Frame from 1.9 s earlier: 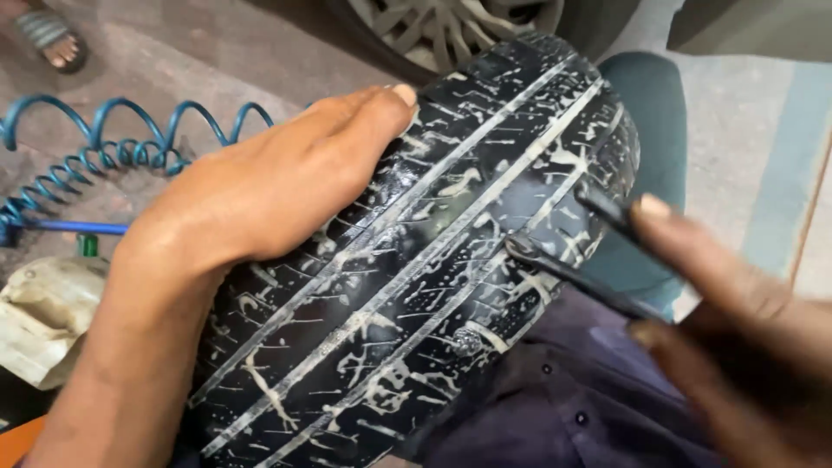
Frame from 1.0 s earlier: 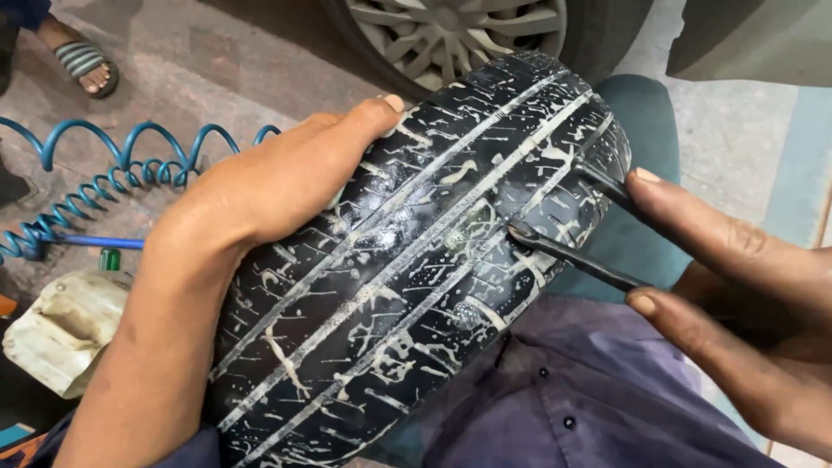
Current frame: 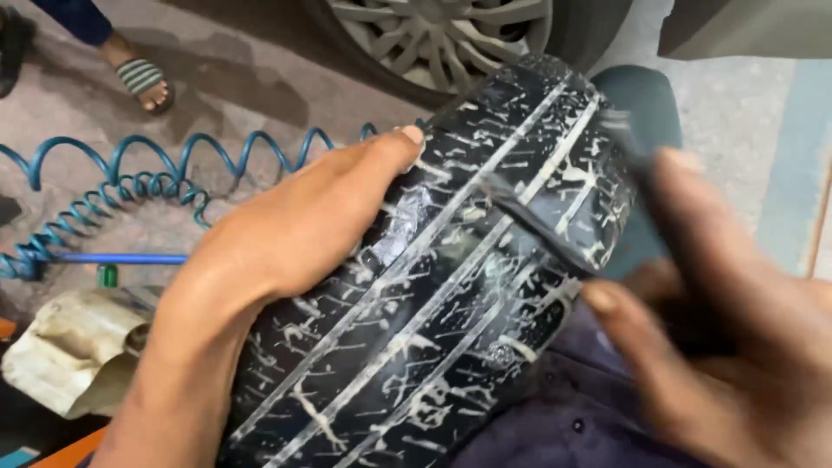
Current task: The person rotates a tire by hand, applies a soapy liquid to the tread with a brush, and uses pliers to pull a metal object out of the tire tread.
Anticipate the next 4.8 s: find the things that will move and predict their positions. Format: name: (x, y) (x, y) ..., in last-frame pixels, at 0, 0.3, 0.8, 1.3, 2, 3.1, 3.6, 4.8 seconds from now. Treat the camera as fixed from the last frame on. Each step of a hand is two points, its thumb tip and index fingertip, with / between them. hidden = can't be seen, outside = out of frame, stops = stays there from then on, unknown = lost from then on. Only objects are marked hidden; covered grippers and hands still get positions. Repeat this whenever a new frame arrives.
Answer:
black soapy car tire: (435, 273) (427, 259) (427, 260) (441, 260) (438, 240) (433, 249) (434, 245) (439, 235)
black metal pincer pliers: (643, 254) (676, 294) (689, 280) (702, 294) (685, 322) (694, 315) (691, 281) (688, 301)
left hand: (389, 132)/(408, 165) (378, 118)/(397, 173) (383, 128)/(391, 185) (408, 141)/(383, 145) (453, 120)/(476, 66) (428, 104)/(461, 73) (434, 121)/(463, 76) (425, 112)/(464, 74)
right hand: (609, 293)/(672, 160) (662, 342)/(683, 230) (684, 338)/(687, 216) (680, 341)/(647, 202) (673, 377)/(668, 238) (665, 366)/(704, 243) (678, 304)/(660, 172) (667, 345)/(677, 242)

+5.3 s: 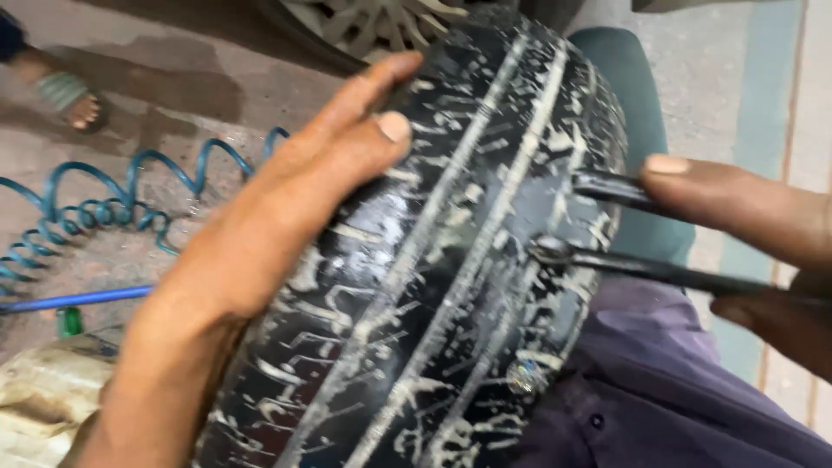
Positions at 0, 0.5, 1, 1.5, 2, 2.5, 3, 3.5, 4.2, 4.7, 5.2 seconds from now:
black soapy car tire: (429, 254) (436, 268) (439, 275) (431, 274) (426, 287) (444, 280) (433, 288) (433, 287) (428, 292) (434, 284) (432, 293)
black metal pincer pliers: (709, 254) (714, 247) (710, 210) (704, 283) (704, 261) (706, 276) (744, 259) (711, 269) (703, 280) (674, 266) (707, 273)
left hand: (390, 133)/(420, 69) (393, 142)/(428, 76) (390, 156)/(410, 80) (375, 140)/(407, 72) (420, 202)/(390, 64) (440, 200)/(407, 70) (417, 193)/(409, 77) (423, 197)/(397, 82) (415, 201)/(388, 89) (401, 192)/(387, 93) (384, 194)/(395, 92)
right hand: (700, 315)/(662, 195) (721, 309)/(655, 162) (727, 322)/(740, 186) (701, 347)/(718, 207) (687, 312)/(685, 171) (692, 323)/(679, 183) (703, 315)/(773, 169) (690, 304)/(694, 165) (688, 286)/(679, 149) (647, 300)/(681, 153) (687, 316)/(709, 185)

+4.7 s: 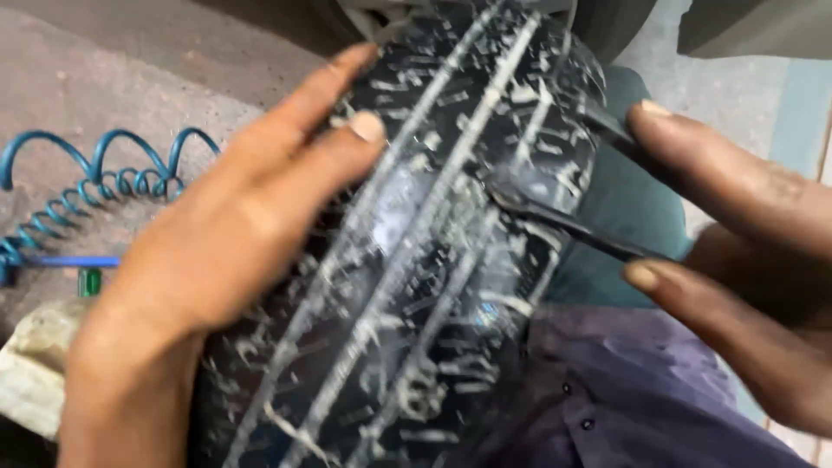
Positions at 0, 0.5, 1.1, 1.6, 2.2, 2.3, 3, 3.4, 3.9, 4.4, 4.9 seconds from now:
black soapy car tire: (416, 241) (414, 246) (411, 255) (405, 251) (400, 249) (413, 250) (400, 245) (400, 228) (402, 220) (406, 219) (418, 221)
black metal pincer pliers: (663, 227) (697, 232) (700, 172) (675, 234) (639, 175) (757, 201) (679, 197) (680, 168) (681, 222) (617, 111) outside
left hand: (374, 142)/(368, 62) (357, 142)/(374, 60) (443, 69)/(429, 36) (410, 59)/(444, 55) (389, 68)/(424, 27) (369, 63)/(405, 31) (384, 76)/(406, 24) (387, 74)/(408, 10) (371, 78)/(404, 19) (382, 92)/(403, 27) (378, 133)/(340, 40)
right hand: (640, 264)/(663, 112) (680, 279)/(694, 144) (674, 223)/(587, 95) (664, 277)/(639, 138) (630, 240)/(668, 70) (671, 246)/(729, 93) (658, 237)/(651, 103) (691, 219)/(597, 88) (655, 269)/(629, 119) (637, 207)/(640, 153) outside

